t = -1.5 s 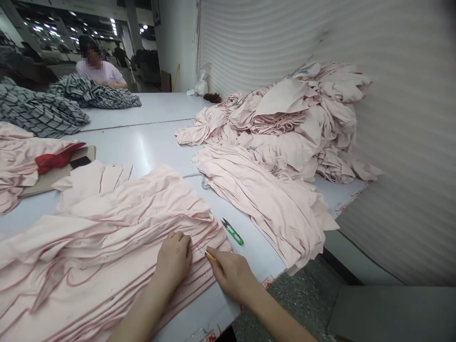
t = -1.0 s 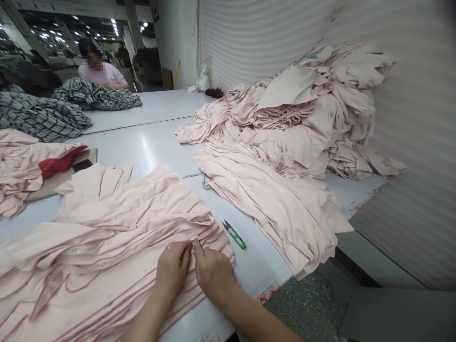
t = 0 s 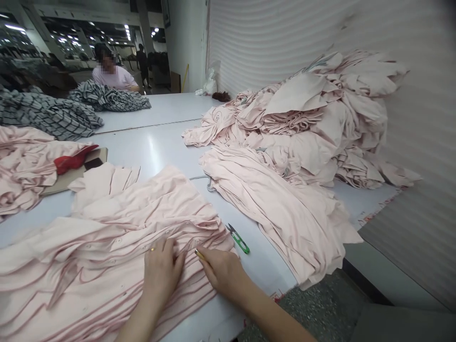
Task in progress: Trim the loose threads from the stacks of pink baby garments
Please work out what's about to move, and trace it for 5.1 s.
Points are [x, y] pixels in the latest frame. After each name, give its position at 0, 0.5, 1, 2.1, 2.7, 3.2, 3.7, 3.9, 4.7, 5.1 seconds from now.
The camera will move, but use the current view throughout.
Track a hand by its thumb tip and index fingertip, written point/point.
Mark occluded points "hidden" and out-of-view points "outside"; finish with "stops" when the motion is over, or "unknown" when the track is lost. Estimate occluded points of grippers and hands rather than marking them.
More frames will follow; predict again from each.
small yellow hand tool: [201, 256] [185, 260] [187, 263] [167, 278] [137, 289] [131, 302] [131, 301] [131, 301] [101, 307] [103, 311]
left hand: [182, 248]/[180, 248] [173, 251]/[175, 250] [172, 251]/[175, 254] [153, 266]/[158, 270] [126, 293]/[132, 290] [120, 285]/[129, 281] [121, 300]/[129, 298] [117, 289]/[123, 290] [90, 326]/[101, 321] [87, 310]/[96, 312]
right hand: [204, 259]/[197, 253] [191, 270]/[183, 251] [193, 272]/[184, 254] [174, 291]/[165, 268] [144, 309]/[139, 286] [137, 318]/[132, 299] [146, 312]/[136, 289] [138, 313]/[131, 295] [113, 330]/[109, 301] [118, 338]/[107, 308]

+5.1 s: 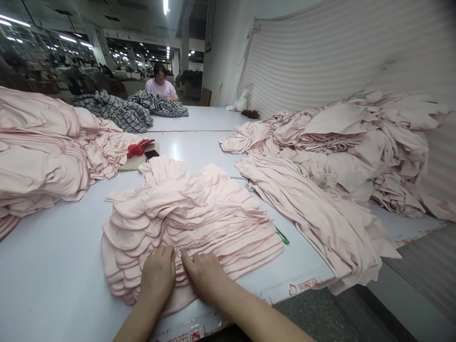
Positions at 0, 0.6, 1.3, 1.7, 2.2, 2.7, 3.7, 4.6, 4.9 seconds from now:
small yellow hand tool: [181, 255] [241, 243] [275, 226] [279, 222] [183, 230] [187, 230] [235, 209] [276, 234] [253, 237]
green thread snips: [281, 236] [281, 236] [271, 224] [272, 216] [176, 230] [178, 229] [229, 209] [272, 231] [287, 242]
left hand: [169, 252]/[172, 257] [158, 232]/[156, 234] [165, 232]/[166, 231] [170, 232]/[170, 228] [168, 235]/[172, 227] [170, 232]/[173, 227] [176, 230]/[177, 225] [242, 228]/[243, 231] [240, 223]/[239, 224]
right hand: [194, 275]/[183, 253] [245, 249]/[237, 241] [278, 231]/[276, 231] [269, 221]/[268, 220] [183, 232]/[179, 229] [184, 232]/[183, 231] [229, 211]/[229, 214] [275, 237]/[271, 227] [256, 243]/[248, 230]

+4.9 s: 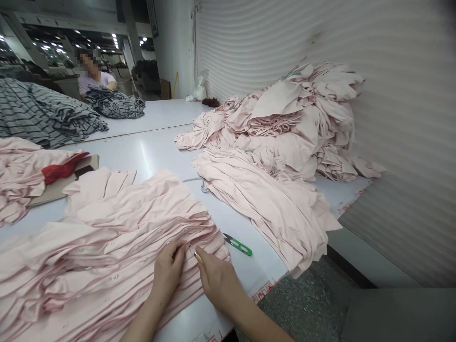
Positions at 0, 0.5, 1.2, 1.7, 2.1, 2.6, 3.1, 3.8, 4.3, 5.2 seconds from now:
small yellow hand tool: [199, 257] [203, 257] [175, 272] [181, 260] [186, 277] [160, 291] [165, 293] [131, 301] [116, 335] [108, 320]
left hand: [183, 245]/[186, 242] [186, 246]/[190, 248] [162, 264]/[168, 260] [169, 279]/[176, 282] [167, 260]/[171, 264] [143, 286]/[151, 280] [146, 284]/[152, 284] [119, 313]/[127, 308] [93, 324]/[98, 320] [93, 331]/[102, 334]
right hand: [202, 265]/[195, 248] [205, 262]/[197, 248] [180, 283]/[176, 263] [189, 282]/[181, 258] [189, 281]/[183, 264] [167, 306]/[162, 283] [171, 306]/[161, 282] [140, 328]/[138, 295] [116, 341]/[114, 322] [122, 340]/[108, 314]

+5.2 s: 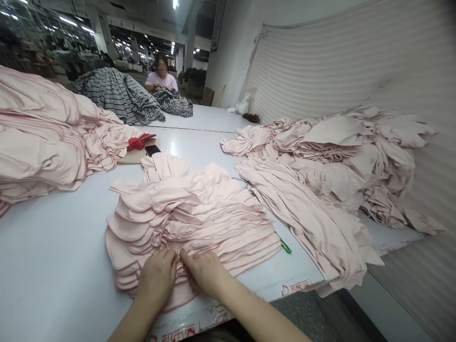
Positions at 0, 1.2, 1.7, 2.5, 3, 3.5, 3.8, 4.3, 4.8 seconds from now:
small yellow hand tool: [181, 255] [244, 209] [257, 224] [257, 225] [248, 220] [262, 227] [251, 225] [255, 231] [261, 238]
right hand: [192, 271]/[181, 251] [246, 210]/[239, 203] [261, 227]/[255, 222] [262, 225]/[255, 223] [255, 229]/[249, 220] [267, 231]/[257, 223] [257, 230]/[252, 229] [264, 238]/[258, 235] [263, 238]/[254, 233]

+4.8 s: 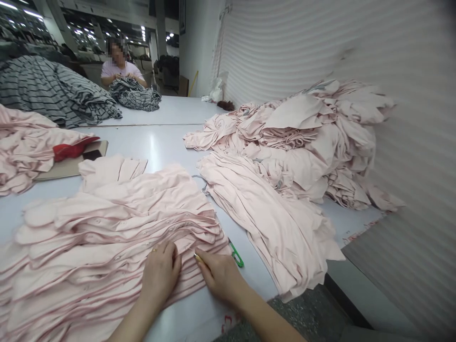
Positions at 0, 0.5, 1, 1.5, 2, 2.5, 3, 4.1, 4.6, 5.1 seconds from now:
small yellow hand tool: [199, 258] [179, 252] [179, 258] [185, 263] [159, 275] [154, 279] [123, 291] [93, 317] [92, 321] [77, 336]
left hand: [179, 249]/[179, 251] [171, 254]/[175, 257] [170, 249]/[174, 250] [170, 249]/[173, 251] [146, 264]/[150, 264] [139, 263]/[142, 267] [108, 282]/[115, 279] [72, 307]/[80, 307] [74, 302]/[86, 293] [77, 314]/[91, 303]
right hand: [200, 259]/[194, 253] [190, 271]/[183, 250] [185, 269]/[182, 250] [189, 270]/[183, 252] [163, 284]/[160, 270] [157, 286]/[153, 267] [126, 306]/[125, 284] [92, 330]/[93, 318] [93, 331]/[93, 306] [96, 322]/[100, 289]

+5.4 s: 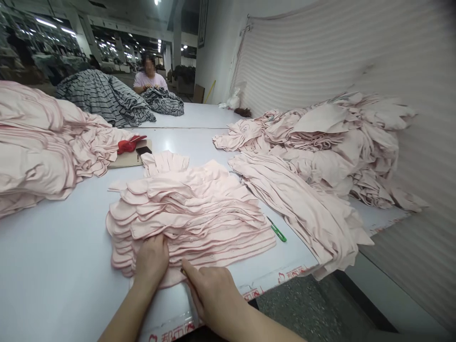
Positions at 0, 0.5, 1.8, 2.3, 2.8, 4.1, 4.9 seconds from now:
small yellow hand tool: [183, 271] [182, 266] [264, 241] [258, 236] hidden [246, 243] [249, 244]
left hand: [165, 240]/[167, 246] [168, 243]/[169, 246] [251, 229]/[252, 232] [253, 232]/[255, 234] [258, 236]/[261, 236] [242, 236]/[244, 235] [236, 230]/[237, 236]
right hand: [192, 284]/[181, 261] [186, 279]/[180, 258] [269, 247]/[261, 233] [269, 254]/[259, 234] [267, 247]/[260, 231] [254, 257]/[246, 236] [259, 254]/[249, 239]

